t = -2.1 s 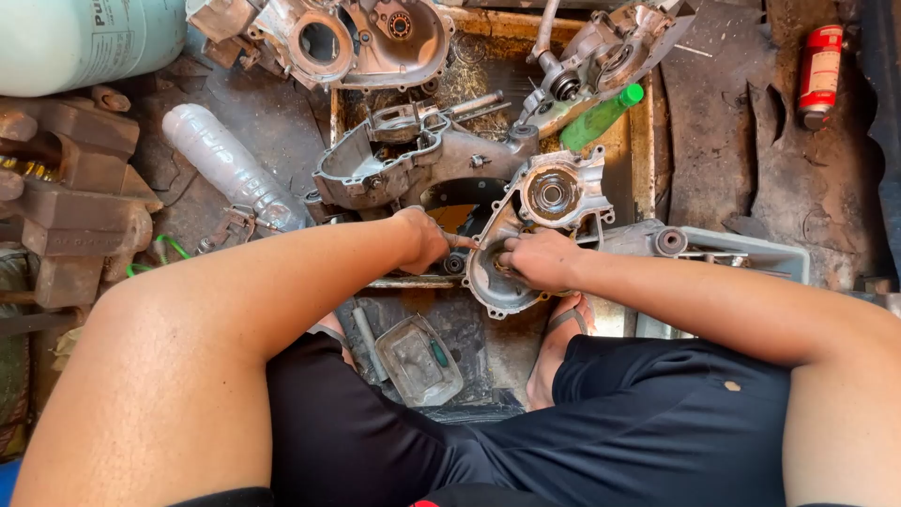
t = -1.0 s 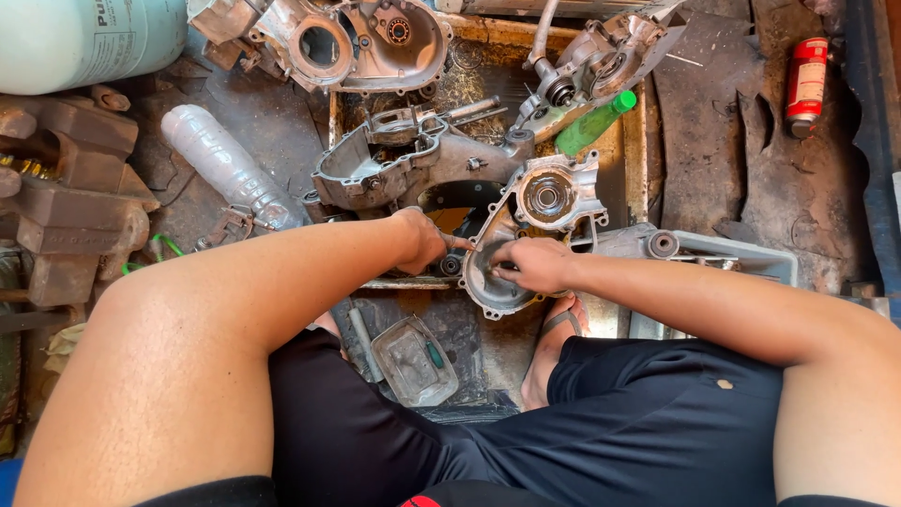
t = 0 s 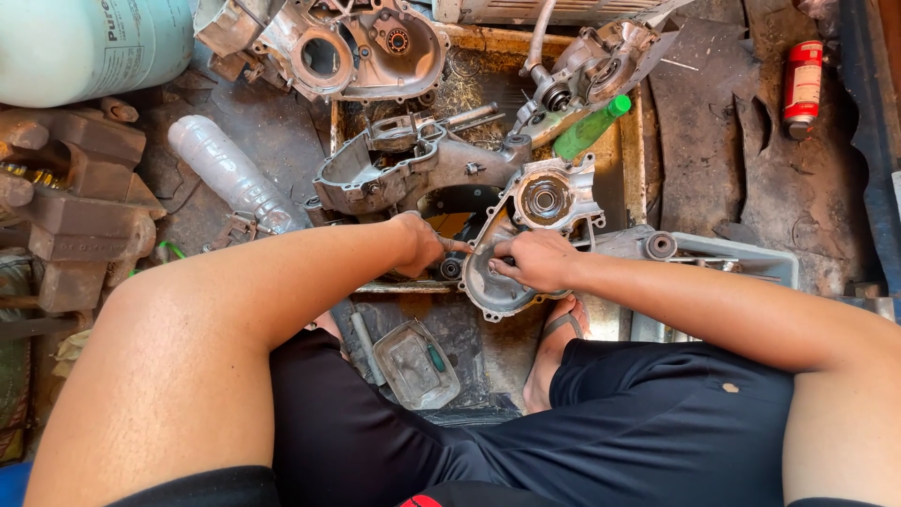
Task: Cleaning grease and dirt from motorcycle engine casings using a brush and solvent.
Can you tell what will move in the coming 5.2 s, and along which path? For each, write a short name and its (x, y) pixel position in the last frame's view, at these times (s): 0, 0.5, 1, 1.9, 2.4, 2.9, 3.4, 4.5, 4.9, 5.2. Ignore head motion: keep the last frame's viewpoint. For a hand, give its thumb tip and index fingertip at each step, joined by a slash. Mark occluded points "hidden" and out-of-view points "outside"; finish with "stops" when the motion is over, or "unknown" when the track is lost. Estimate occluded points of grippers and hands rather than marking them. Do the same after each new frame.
paintbrush with black and yellow handle: (504, 261) (504, 266) (513, 245) (508, 258) (506, 257) (507, 263) stops
right hand: (496, 263)/(502, 268) (495, 274)/(513, 280) (501, 257)/(520, 267) (506, 268)/(521, 258) (503, 267)/(522, 261) (504, 273)/(520, 266) (499, 272)/(514, 266) (502, 273)/(519, 272) (502, 277)/(517, 275) (511, 281)/(528, 277)

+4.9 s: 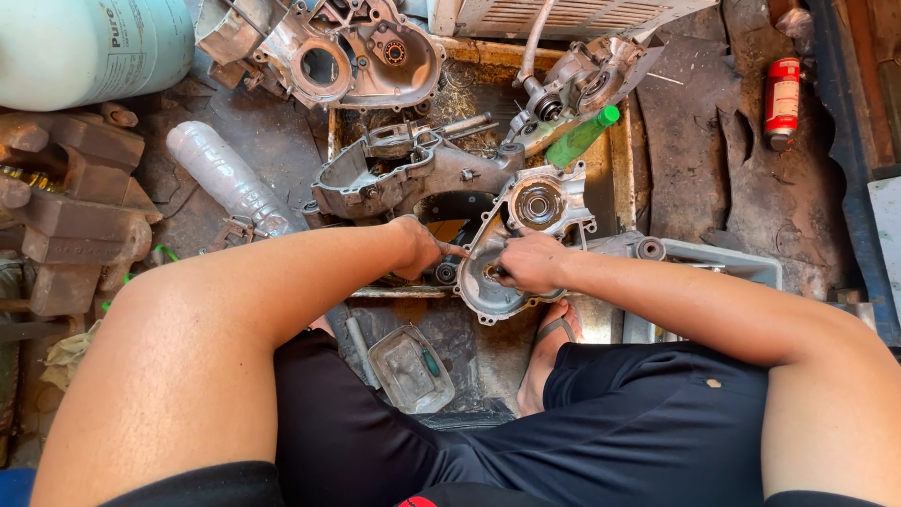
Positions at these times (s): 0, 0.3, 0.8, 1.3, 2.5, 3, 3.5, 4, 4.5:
paintbrush with black and yellow handle: (501, 270) (504, 269) (502, 267) (504, 269) (502, 273) (499, 275) (501, 266) (495, 232) (585, 198)
left hand: (411, 264)/(426, 267) (410, 265)/(423, 267) (409, 265)/(423, 267) (409, 264)/(424, 267) (411, 265)/(428, 269) (412, 268)/(432, 268) (413, 267)/(430, 267) (486, 263)/(483, 247) (472, 253)/(470, 225)
right hand: (497, 280)/(512, 278) (506, 284)/(523, 279) (496, 278)/(514, 277) (502, 282)/(518, 279) (490, 280)/(497, 281) (485, 280)/(489, 278) (487, 272)/(490, 270) (496, 220)/(491, 229) (587, 159)/(584, 175)

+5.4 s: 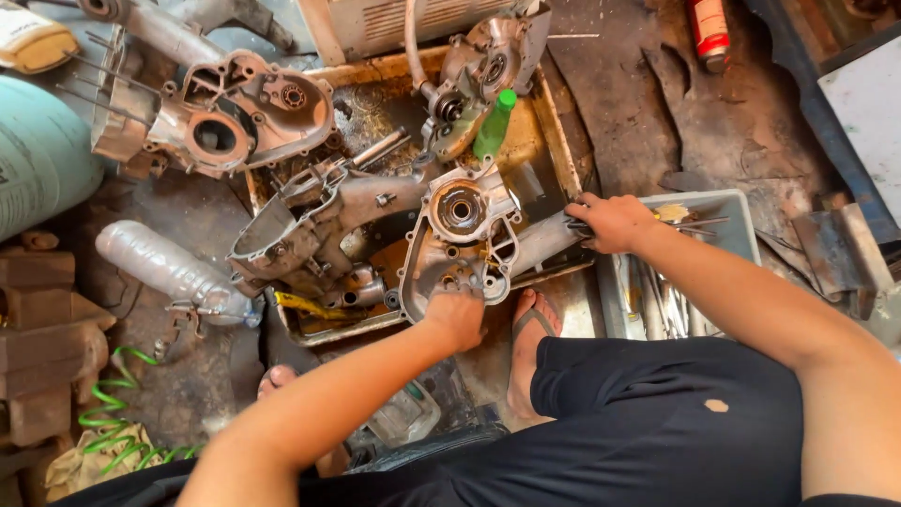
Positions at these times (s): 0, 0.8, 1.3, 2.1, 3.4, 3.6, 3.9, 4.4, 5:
grey metal engine casing half with bearing and long arm: (467, 242) (481, 233) (486, 219) (526, 234) (511, 249) (501, 256) (510, 283) (517, 261) (515, 232)
paintbrush with black and yellow handle: (650, 215) (666, 201) (617, 179) (608, 228) hidden hidden hidden hidden hidden
left hand: (487, 332)/(472, 299) (483, 304)/(468, 294) (464, 264)/(435, 254) (530, 257)/(518, 251) (504, 283)/(474, 280) (509, 280)/(476, 284) (522, 259)/(491, 266) (503, 208)/(467, 239) (512, 169)/(478, 180)
right hand: (586, 246)/(573, 212) (603, 240)/(598, 209) (607, 221)/(598, 180) (597, 251)/(592, 226) (571, 284)/(568, 238) (568, 287)/(565, 242) (568, 277)/(556, 241) (552, 245)/(542, 213) (581, 295)/(598, 259)

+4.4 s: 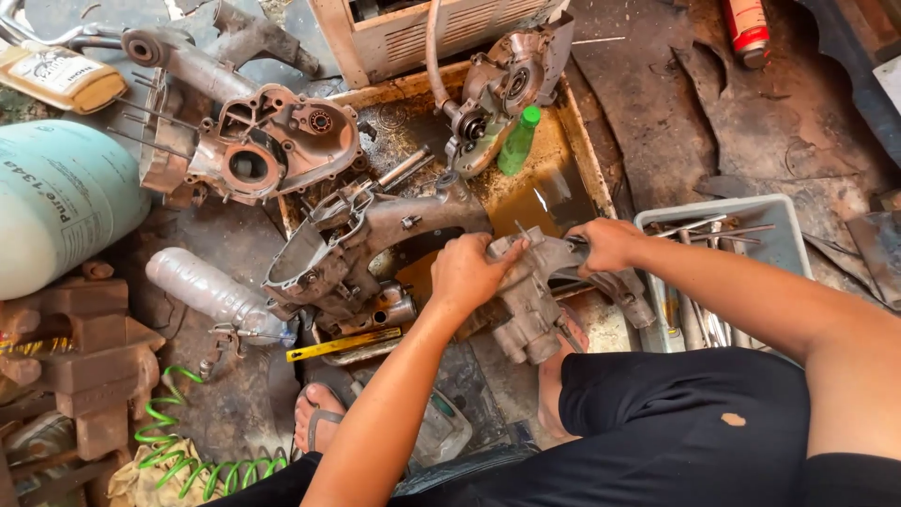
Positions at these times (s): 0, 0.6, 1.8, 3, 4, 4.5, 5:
grey metal engine casing half with bearing and long arm: (542, 289) (539, 266) (512, 255) (499, 247) (481, 263) (494, 257) (491, 254)
paintbrush with black and yellow handle: hidden hidden hidden hidden (734, 176) (716, 116) (706, 106)
left hand: (526, 243)/(490, 273) (534, 202)/(500, 210) (497, 193)/(474, 206) (511, 269)/(463, 187) (423, 312)/(421, 307) (504, 361)/(489, 315) (531, 333)/(535, 320)
right hand: (578, 268)/(567, 234) (610, 319)/(627, 279) (594, 256)/(583, 237) (606, 293)/(613, 251) (639, 218)/(623, 172) (633, 174)/(584, 132) (584, 154)/(593, 116)

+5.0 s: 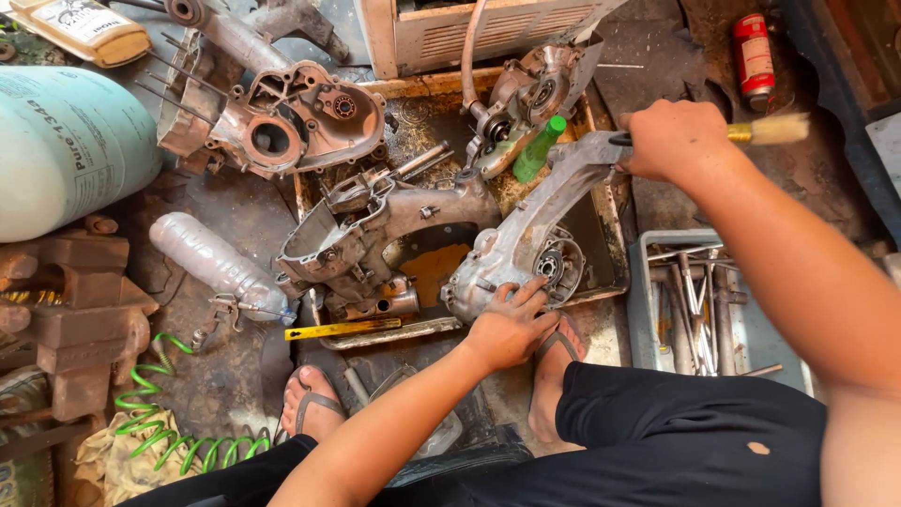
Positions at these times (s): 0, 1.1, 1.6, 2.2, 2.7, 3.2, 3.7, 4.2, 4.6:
grey metal engine casing half with bearing and long arm: (527, 246) (502, 264) (481, 260) (488, 255) (474, 261) (466, 266) (462, 253) stops
paintbrush with black and yellow handle: (739, 132) (580, 150) (510, 128) (512, 173) (472, 255) (463, 270) (405, 327) (382, 300) (380, 301)
left hand: (546, 331)/(553, 319) (460, 332)/(452, 315) (442, 314)/(437, 275) (429, 306)/(443, 273) (413, 317)/(407, 280) (387, 333)/(397, 272) (362, 349)/(347, 355) (349, 346)/(336, 355) (353, 347)/(341, 352)
right hand: (618, 164)/(629, 131) (463, 168)/(499, 151) (409, 151)/(435, 135) (489, 167)/(474, 164) (463, 261)/(467, 259) (451, 273)/(459, 272) (403, 338)/(406, 335) (370, 298)/(383, 297) (368, 299)/(380, 306)

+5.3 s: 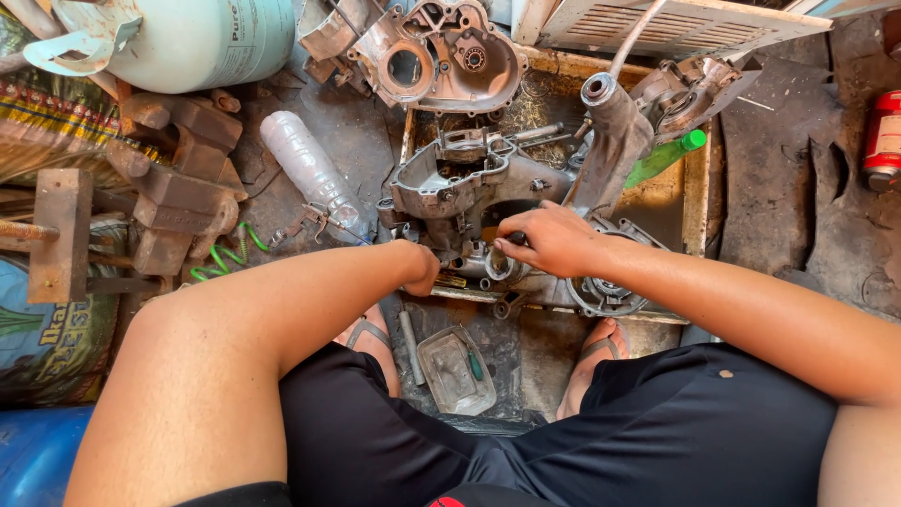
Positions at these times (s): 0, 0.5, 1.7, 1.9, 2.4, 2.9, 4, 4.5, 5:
paintbrush with black and yellow handle: (508, 246) (508, 253) (512, 254) (511, 252) (510, 250) (512, 253) (526, 250) (607, 239) (613, 243)
left hand: (426, 280)/(411, 283) (422, 281)/(411, 278) (420, 282)/(412, 277) (422, 282)/(413, 278) (420, 278)/(409, 278) (423, 276)/(411, 278) (422, 280)/(412, 274) (509, 273)/(506, 249) (519, 275)/(532, 242)
right hand: (497, 242)/(501, 248) (503, 256)/(511, 255) (505, 254)/(509, 254) (503, 250)/(507, 254) (504, 244)/(504, 250) (504, 248)/(508, 251) (514, 242)/(518, 257) (598, 241)/(610, 247) (604, 248)/(615, 251)

